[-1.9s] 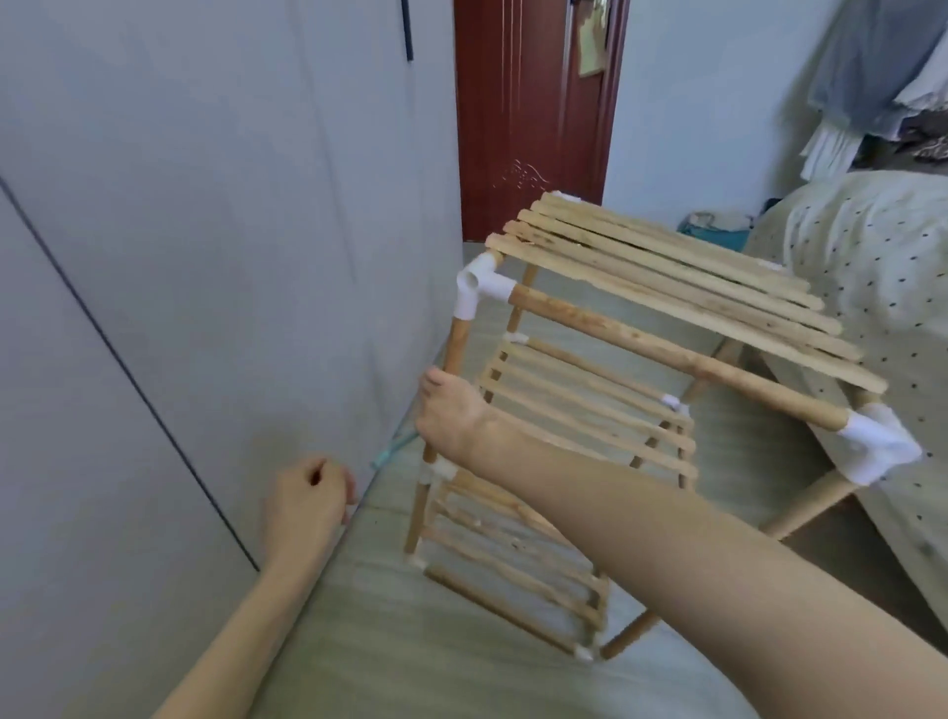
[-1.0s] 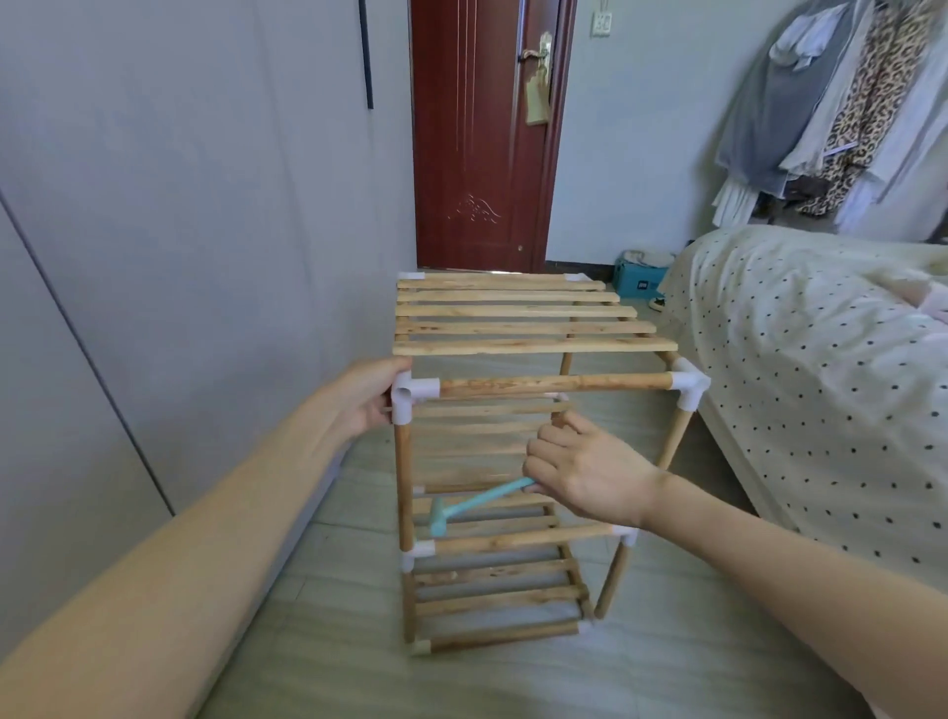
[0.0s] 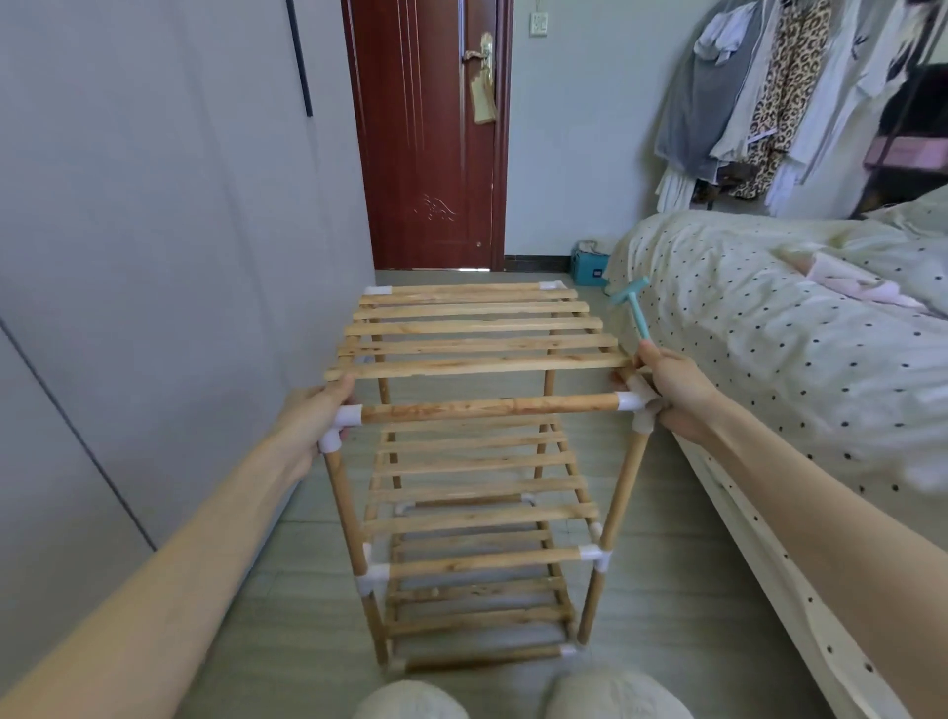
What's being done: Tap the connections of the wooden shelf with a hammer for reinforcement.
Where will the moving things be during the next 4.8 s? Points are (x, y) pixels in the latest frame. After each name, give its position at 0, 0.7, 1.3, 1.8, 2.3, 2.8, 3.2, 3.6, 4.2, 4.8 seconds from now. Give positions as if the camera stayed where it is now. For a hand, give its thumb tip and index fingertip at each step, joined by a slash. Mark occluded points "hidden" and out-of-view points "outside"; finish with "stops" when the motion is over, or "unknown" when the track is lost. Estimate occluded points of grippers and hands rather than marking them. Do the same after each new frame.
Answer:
three-tier wooden slatted shelf: (477, 467) (487, 488) (487, 477) (491, 481) (488, 488) (518, 500) (491, 476) (492, 468) (492, 453) (492, 466)
small teal hammer: (638, 314) (698, 407) (883, 292) (736, 373) (748, 372) (585, 348) (602, 323) (596, 322) (658, 318) (837, 284)
left hand: (352, 371)/(358, 397) (366, 423)/(360, 409) (354, 439)/(352, 445) (356, 443)/(359, 450) (356, 443)/(360, 444) (441, 484)/(434, 490) (546, 490)/(549, 478) (457, 392)/(451, 354) (483, 397)/(485, 359) (495, 391)/(488, 375)
right hand: (638, 342)/(622, 362) (729, 426)/(739, 460) (821, 376)/(824, 406) (767, 408)/(774, 438) (763, 432)/(773, 458) (587, 398)/(578, 411) (613, 354)/(623, 352) (596, 354)/(589, 369) (669, 354)/(668, 380) (794, 358)/(781, 390)

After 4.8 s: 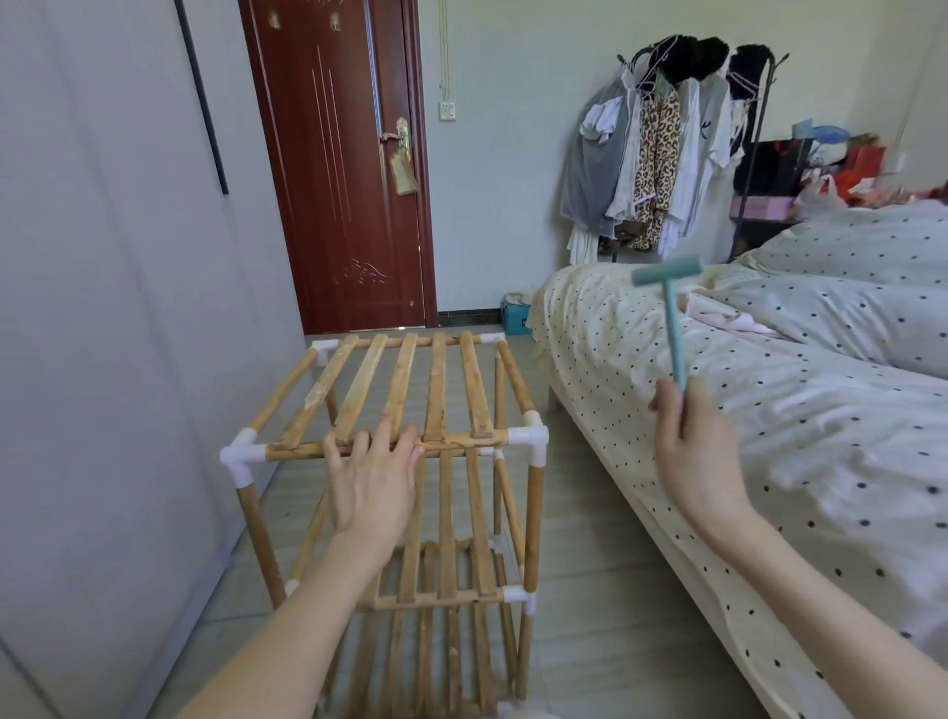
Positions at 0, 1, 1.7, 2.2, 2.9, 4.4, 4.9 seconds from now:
three-tier wooden slatted shelf: (415, 519) (414, 523) (416, 521) (439, 499) (432, 495) (436, 481) (422, 499)
small teal hammer: (673, 322) (592, 396) (514, 392) (543, 350) (499, 382) (431, 403) (500, 359)
left hand: (411, 444)/(405, 429) (412, 450)/(403, 440) (413, 446)/(411, 423) (343, 463)/(347, 437) (379, 447)/(391, 382) (374, 431)/(365, 403) (434, 432)/(440, 391)
right hand: (652, 385)/(650, 413) (618, 438)/(633, 452) (530, 430)/(525, 442) (550, 384)/(544, 393) (514, 411)/(510, 426) (437, 438)/(429, 422) (514, 381)/(511, 388)

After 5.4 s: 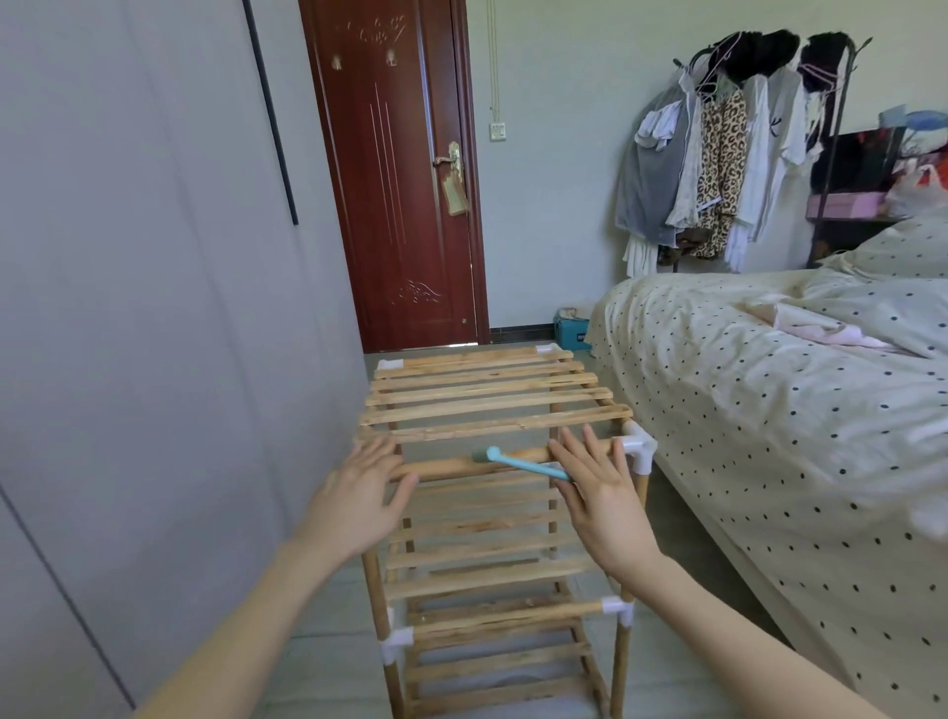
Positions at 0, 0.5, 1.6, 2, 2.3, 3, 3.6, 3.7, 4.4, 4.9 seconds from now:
small teal hammer: (524, 465) (580, 396) (653, 457) (675, 418) (662, 459) (530, 596) outside outside outside hidden
left hand: (412, 471)/(410, 447) (502, 522)/(495, 435) (521, 474)/(524, 403) (520, 479)/(525, 403) (520, 483)/(525, 405) (493, 566)/(502, 495) outside outside outside (309, 639)/(317, 622)
right hand: (555, 477)/(546, 438) (589, 427)/(591, 418) (680, 471)/(694, 491) (706, 432)/(710, 463) (698, 455)/(707, 480) (563, 598)/(560, 609) (372, 715)/(380, 696) outside outside (437, 582)/(436, 564)

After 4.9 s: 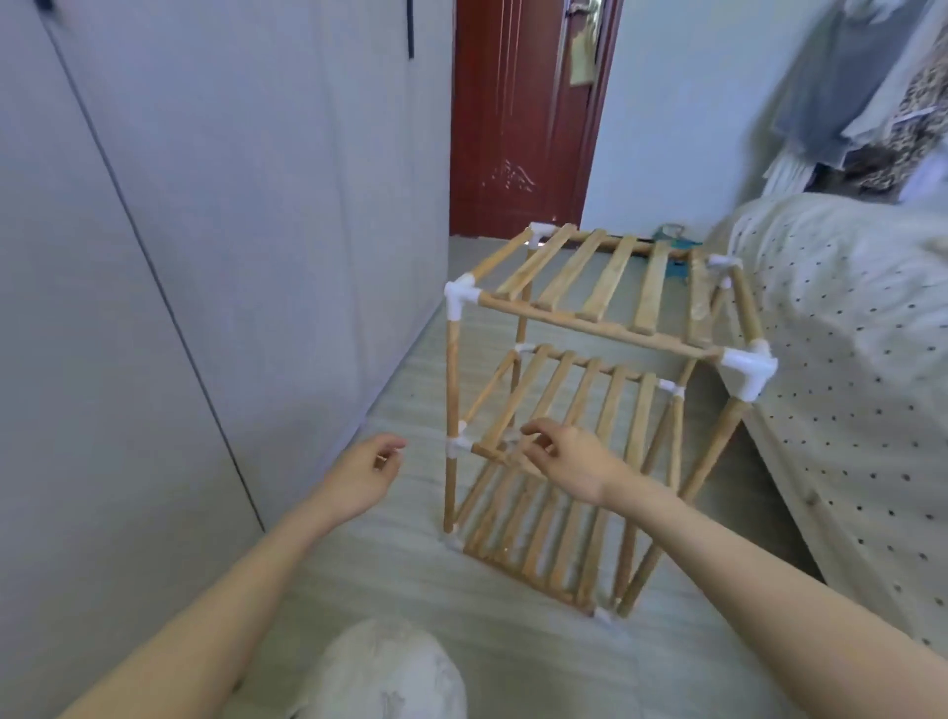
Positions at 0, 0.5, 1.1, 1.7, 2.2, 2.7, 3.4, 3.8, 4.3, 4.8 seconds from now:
three-tier wooden slatted shelf: (581, 415) (569, 421) (571, 423) (581, 305) (574, 193) (561, 146) (508, 128) (477, 128) (444, 152) (424, 179)
left hand: (393, 458)/(399, 447) (499, 238)/(487, 217) (495, 241)/(499, 252) (471, 68)/(494, 85) outside/(506, 7) outside/(521, 4) (482, 22)/(484, 25) (453, 37)/(459, 35) (417, 68)/(423, 67) (404, 107)/(404, 103)
right hand: (520, 442)/(517, 427) (724, 272)/(742, 263) (726, 266)/(721, 271) (732, 59)/(734, 73) outside/(676, 9) (625, 4)/(627, 18) (544, 29)/(549, 36) (498, 35)/(501, 48) (447, 66)/(452, 80) (414, 102)/(421, 115)

